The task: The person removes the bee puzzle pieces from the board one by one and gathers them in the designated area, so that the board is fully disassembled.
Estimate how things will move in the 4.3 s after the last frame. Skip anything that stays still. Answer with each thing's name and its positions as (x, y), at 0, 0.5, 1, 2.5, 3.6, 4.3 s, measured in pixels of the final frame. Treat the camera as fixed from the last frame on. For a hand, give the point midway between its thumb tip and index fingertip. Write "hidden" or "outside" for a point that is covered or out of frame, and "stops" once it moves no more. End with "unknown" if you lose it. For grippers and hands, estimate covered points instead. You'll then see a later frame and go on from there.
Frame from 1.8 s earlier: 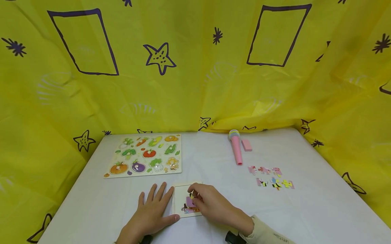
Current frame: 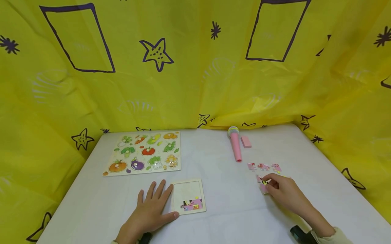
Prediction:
right hand: (266, 184) (266, 189) (266, 189) (259, 185) (203, 188) (190, 203)

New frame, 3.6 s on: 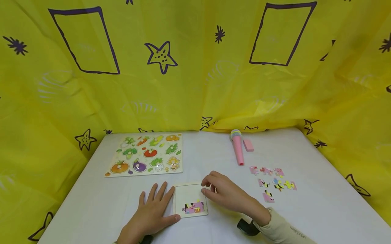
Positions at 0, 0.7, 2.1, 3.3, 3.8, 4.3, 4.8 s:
pink edge puzzle piece with black markings: (189, 208) (189, 208) (188, 208) (188, 209) (190, 207) (210, 200) (231, 194)
right hand: (204, 190) (191, 206) (192, 211) (192, 210) (193, 205) (215, 198) (235, 193)

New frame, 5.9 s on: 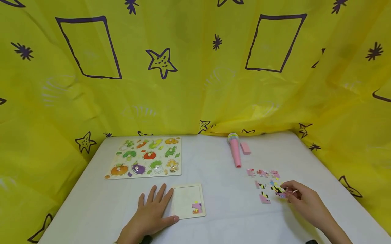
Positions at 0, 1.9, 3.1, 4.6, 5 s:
right hand: (287, 191) (282, 196) (258, 190) (199, 209) (199, 211)

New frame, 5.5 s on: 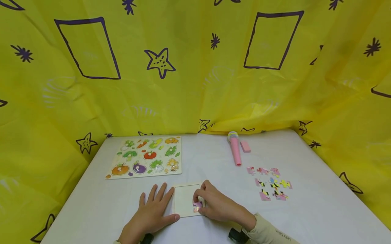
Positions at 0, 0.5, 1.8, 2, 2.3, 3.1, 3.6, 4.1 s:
pink corner puzzle piece with orange picture: (197, 207) (196, 206) (197, 207) (200, 206) (211, 202) (252, 193) (281, 190) hidden
right hand: (199, 209) (199, 206) (198, 204) (202, 201) (213, 198) (255, 189) (281, 187) unknown

